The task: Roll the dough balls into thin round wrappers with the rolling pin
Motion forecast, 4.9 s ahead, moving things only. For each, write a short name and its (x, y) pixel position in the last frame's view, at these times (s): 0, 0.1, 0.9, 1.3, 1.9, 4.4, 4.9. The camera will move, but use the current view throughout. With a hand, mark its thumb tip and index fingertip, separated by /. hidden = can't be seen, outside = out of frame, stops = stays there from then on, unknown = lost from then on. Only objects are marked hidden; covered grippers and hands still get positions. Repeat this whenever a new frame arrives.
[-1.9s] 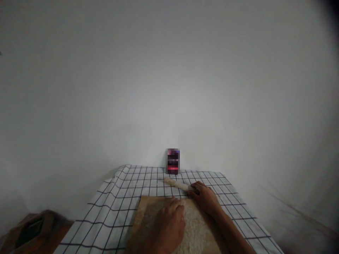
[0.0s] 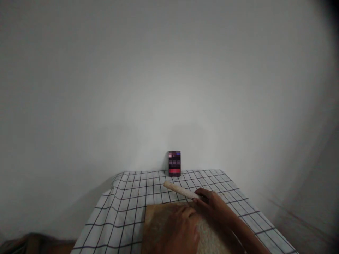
wooden rolling pin: (188, 194) (188, 194) (192, 228) (185, 220) (191, 229) (184, 212) (190, 236)
piece of white dough: hidden hidden (184, 233) (183, 229) (186, 231) (182, 221) (187, 227)
left hand: (199, 232)/(207, 226) (202, 234)/(207, 225) (165, 215)/(172, 205) (160, 219)/(168, 214) (173, 217)/(176, 209) (171, 199)/(171, 196) (174, 217)/(175, 209)
right hand: (195, 200)/(195, 199) (194, 199)/(194, 198) (197, 221)/(206, 229) (191, 199)/(201, 212) (203, 213)/(207, 231) (199, 213)/(196, 211) (206, 230)/(200, 229)

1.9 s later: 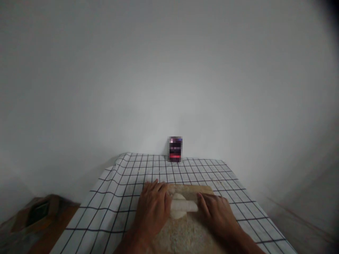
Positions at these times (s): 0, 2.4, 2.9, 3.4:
wooden rolling pin: (182, 205) (178, 191) (180, 210) (179, 196)
piece of white dough: (177, 207) (176, 199) (179, 204) (178, 202)
left hand: (166, 194)/(171, 188) (168, 179)/(168, 177) (168, 194)/(170, 188) (164, 186)/(167, 181)
right hand: (196, 194)/(198, 209) (192, 194)/(190, 192) (197, 209)/(192, 207) (190, 188)/(195, 198)

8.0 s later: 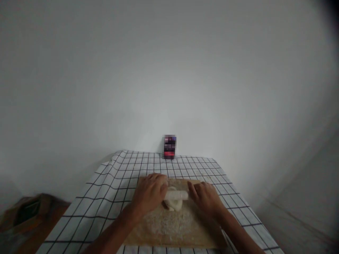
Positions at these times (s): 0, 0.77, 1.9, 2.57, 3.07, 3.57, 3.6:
wooden rolling pin: (177, 195) (175, 192) (176, 193) (175, 194) (174, 194) (174, 202) (175, 203)

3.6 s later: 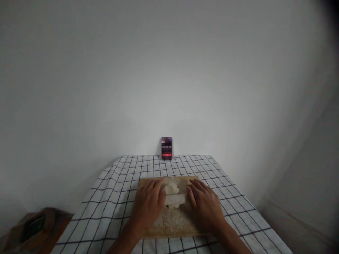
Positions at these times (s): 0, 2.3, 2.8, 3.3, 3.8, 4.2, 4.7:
wooden rolling pin: (174, 200) (171, 218) (178, 190) (181, 197) (179, 199) (179, 196) (177, 186)
left hand: (162, 186)/(165, 180) (175, 200)/(181, 185) (163, 182)/(167, 179) (165, 186)/(170, 184) (165, 190)/(170, 186) (166, 190)/(170, 184) (164, 176)/(166, 176)
right hand: (188, 185)/(186, 188) (186, 198)/(189, 213) (192, 184)/(195, 190) unknown

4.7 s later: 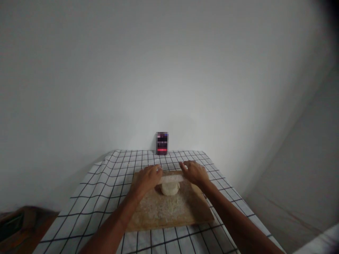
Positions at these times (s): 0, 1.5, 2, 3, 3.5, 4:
wooden rolling pin: (172, 179) (171, 178) (175, 192) (172, 176) (170, 175) (171, 180)
left hand: (158, 170)/(161, 170) (161, 170)/(163, 171) (165, 185)/(169, 177) (163, 162)/(164, 164) (160, 166)/(165, 166) (161, 175)/(165, 172)
right hand: (180, 162)/(182, 166) (184, 169)/(182, 166) (188, 186)/(185, 180) (181, 164)/(180, 168) (181, 164)/(181, 168) (183, 172)/(182, 176)

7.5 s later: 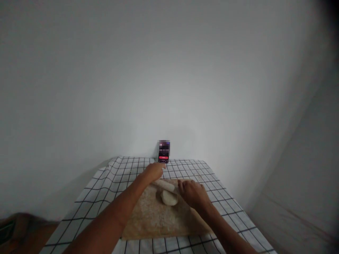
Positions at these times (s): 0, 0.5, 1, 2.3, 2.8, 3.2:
wooden rolling pin: (169, 187) (172, 190) (170, 189) (170, 192) (168, 190) (171, 199)
left hand: (163, 169)/(167, 169) (164, 180)/(165, 180) (161, 178)/(163, 177) (163, 186)/(163, 182) (159, 183)/(159, 179) (162, 199)/(167, 189)
right hand: (180, 183)/(182, 190) (178, 177)/(182, 189) (176, 175)/(181, 187) (173, 177)/(170, 178) (172, 176)/(171, 178) (180, 188)/(176, 184)

